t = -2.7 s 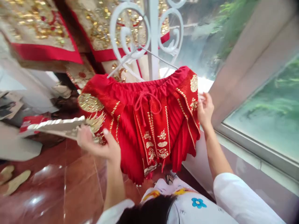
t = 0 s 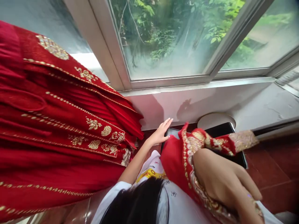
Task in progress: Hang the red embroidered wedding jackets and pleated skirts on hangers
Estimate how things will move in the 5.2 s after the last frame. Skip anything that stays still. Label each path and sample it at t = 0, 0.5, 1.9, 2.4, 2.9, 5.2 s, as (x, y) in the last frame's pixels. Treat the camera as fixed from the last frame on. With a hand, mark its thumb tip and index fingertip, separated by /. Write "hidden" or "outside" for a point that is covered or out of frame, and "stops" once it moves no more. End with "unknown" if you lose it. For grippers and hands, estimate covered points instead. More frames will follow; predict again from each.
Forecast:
left hand: (169, 136)/(175, 120) (124, 136)/(126, 139) unknown

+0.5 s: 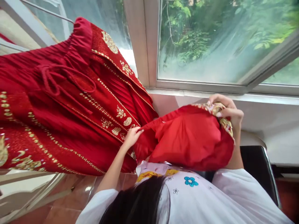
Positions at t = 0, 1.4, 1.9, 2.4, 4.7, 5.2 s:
red pleated skirt with gold embroidery: (75, 109) (75, 109) (75, 109) (75, 109) hidden (149, 139)
red jacket with gold embroidery: (187, 137) outside outside hidden hidden (100, 187)
thin wire hanger: (37, 22) (37, 22) (37, 22) (37, 22) hidden (139, 148)

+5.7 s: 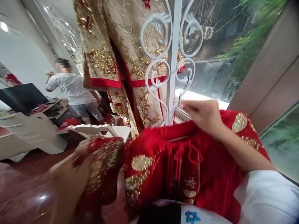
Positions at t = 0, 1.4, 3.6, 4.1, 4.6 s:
red pleated skirt with gold embroidery: (192, 165) (169, 148) (165, 143) stops
red jacket with gold embroidery: hidden hidden (103, 119) (88, 133) (107, 131)
thin wire hanger: (180, 121) (163, 83) (152, 91) stops
right hand: (181, 106)/(179, 111) (165, 83)/(164, 76) (140, 68)/(133, 66) (124, 83)/(118, 87) (139, 74)/(130, 75)

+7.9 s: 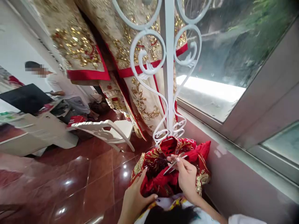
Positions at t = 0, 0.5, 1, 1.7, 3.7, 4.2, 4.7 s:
red pleated skirt with gold embroidery: (173, 177) (168, 162) (165, 152) (162, 143) (168, 142) (167, 141) (170, 135)
red jacket with gold embroidery: (138, 171) (107, 194) (107, 157) (107, 152) (106, 147) (103, 146) (115, 189)
thin wire hanger: (174, 164) (159, 97) (155, 85) (151, 69) stops
left hand: (153, 194)/(147, 169) (117, 142)/(120, 136) (118, 107)/(115, 116) (120, 109)/(122, 113) (111, 105)/(108, 110) (103, 108)/(98, 118) (130, 167)/(128, 157)
right hand: (175, 158)/(170, 157) (161, 79)/(150, 84) unknown

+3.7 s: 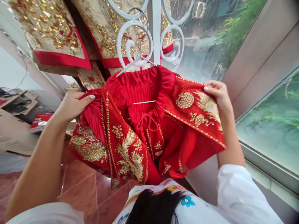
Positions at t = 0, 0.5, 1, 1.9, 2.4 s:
red jacket with gold embroidery: (89, 140) (86, 139) (100, 183) (40, 200) hidden
left hand: (95, 95)/(92, 102) (86, 97)/(79, 109) (117, 160)/(114, 151) outside unknown

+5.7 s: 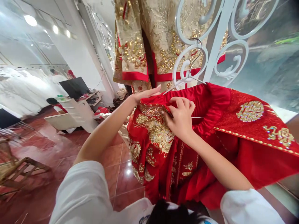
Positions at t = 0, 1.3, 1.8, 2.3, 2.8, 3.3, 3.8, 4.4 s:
red jacket with gold embroidery: (149, 137) (142, 134) (140, 134) (143, 132) (141, 135) (148, 136) (151, 137) (152, 128)
left hand: (165, 90)/(163, 104) (172, 93)/(171, 94) (168, 92)/(168, 93) (172, 93)/(171, 95) (175, 93)/(176, 94) (178, 90)/(177, 86) (178, 93)/(178, 91) (241, 107)/(242, 90)

